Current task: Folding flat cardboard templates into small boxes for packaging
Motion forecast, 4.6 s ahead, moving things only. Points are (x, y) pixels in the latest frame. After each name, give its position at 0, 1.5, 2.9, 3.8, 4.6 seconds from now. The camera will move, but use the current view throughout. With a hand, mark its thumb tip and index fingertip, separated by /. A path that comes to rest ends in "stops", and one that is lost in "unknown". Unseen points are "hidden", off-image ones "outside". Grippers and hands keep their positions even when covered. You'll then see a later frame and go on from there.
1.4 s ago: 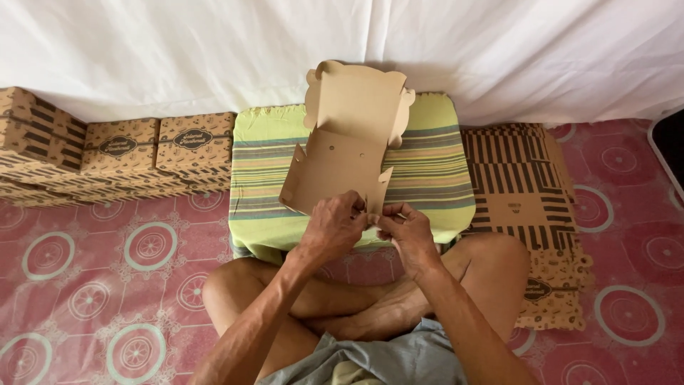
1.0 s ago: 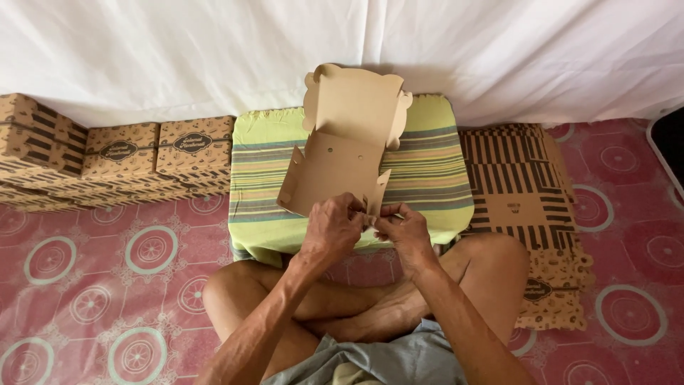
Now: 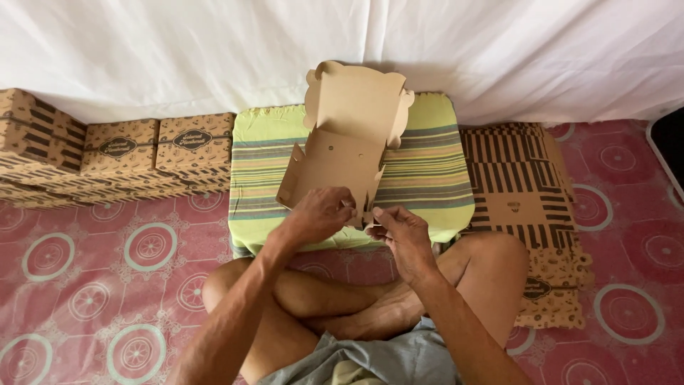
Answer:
brown folding cardboard box: (346, 148) (344, 150) (332, 152) (328, 152) (339, 156)
left hand: (352, 211)/(352, 210) (361, 214)/(364, 217) (286, 212)/(274, 225) (282, 147)/(269, 158) (290, 135)/(288, 144)
right hand: (378, 213)/(377, 219) (366, 216)/(377, 229) (373, 208)/(390, 226) (363, 201)/(380, 190) (399, 212)/(388, 206)

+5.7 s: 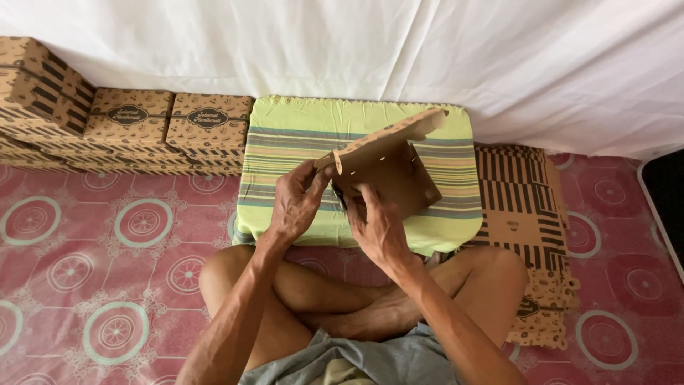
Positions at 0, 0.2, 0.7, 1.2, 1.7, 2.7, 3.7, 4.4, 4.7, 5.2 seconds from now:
brown folding cardboard box: (385, 171) (378, 165) (364, 155) stops
left hand: (329, 168)/(332, 174) (323, 159)/(324, 177) (307, 159)/(302, 163) (330, 189)/(329, 198) (330, 193)/(333, 198) (335, 185)/(339, 196) (336, 187)/(335, 199) (333, 189)/(334, 199) (335, 188)/(335, 200) (340, 187)/(337, 201)
right hand: (348, 201)/(349, 185) (340, 187)/(341, 183) (340, 189)/(338, 185) (345, 190)/(344, 188) (347, 187)/(343, 187) (337, 181)/(338, 182) (339, 182)/(347, 189) (336, 180)/(343, 187) (340, 182)/(346, 188) (344, 186)/(344, 187)

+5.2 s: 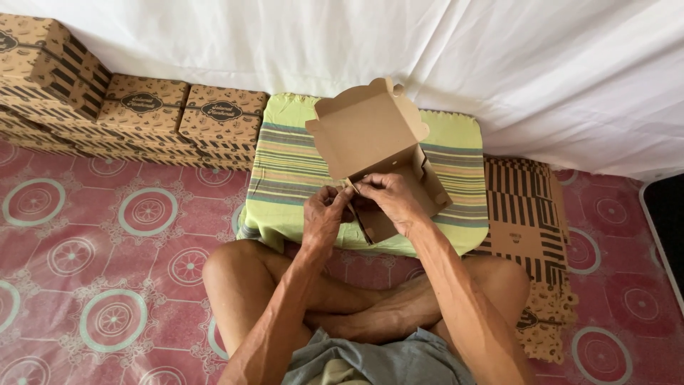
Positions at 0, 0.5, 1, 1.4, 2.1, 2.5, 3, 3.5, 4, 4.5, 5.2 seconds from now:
brown folding cardboard box: (379, 159) (379, 159) (381, 158) (381, 162) (353, 153) (359, 150) (357, 153) (355, 156) (355, 160) stops
left hand: (351, 187)/(346, 201) (344, 185)/(350, 200) (357, 179)/(350, 209) (352, 185)/(350, 209) (314, 166)/(305, 177) (364, 147)/(346, 153) (387, 163)/(379, 170) (386, 174)/(381, 178) (387, 183)/(385, 182) stops
right hand: (355, 187)/(354, 187) (355, 188)/(360, 189) (355, 195)/(353, 195) (363, 196)/(357, 195) (398, 187)/(401, 191) (398, 196)/(394, 197) (409, 195)/(404, 196) (406, 178)/(407, 173) (397, 182)/(405, 180) stops

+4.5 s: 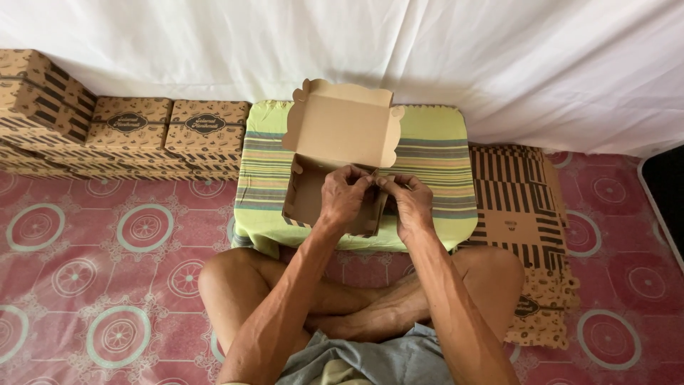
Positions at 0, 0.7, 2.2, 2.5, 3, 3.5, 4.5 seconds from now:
brown folding cardboard box: (338, 160) (337, 160) (336, 159) (340, 160) (347, 160) (350, 149) (348, 149)
left hand: (370, 180)/(370, 179) (371, 181)/(371, 182) (348, 171)/(340, 181) (300, 169)/(280, 183) (309, 177)/(303, 187) (318, 183)/(298, 199) (313, 180)/(297, 212)
right hand: (380, 179)/(390, 176) (380, 181)/(388, 177) (368, 182)/(381, 200) (379, 181)/(386, 194) (386, 173)/(396, 188) (388, 186)/(411, 200) (387, 182)/(407, 198)

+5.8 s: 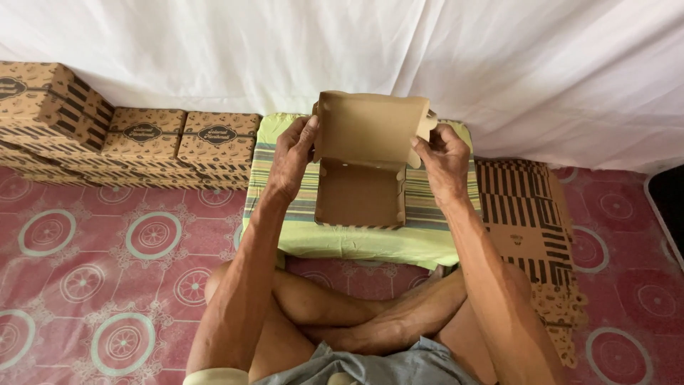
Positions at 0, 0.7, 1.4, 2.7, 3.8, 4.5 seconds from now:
brown folding cardboard box: (366, 163) (360, 171) (360, 174) (360, 185) (363, 182) (380, 189)
left hand: (315, 121)/(324, 124) (306, 131)/(315, 121) (323, 141)/(321, 131) (339, 156)/(343, 157) (329, 147)/(335, 147) (348, 160)/(355, 164)
right hand: (410, 135)/(418, 131) (424, 134)/(419, 119) (429, 134)/(419, 125) (384, 162)/(384, 145) (403, 172)/(421, 125) (389, 178)/(390, 174)

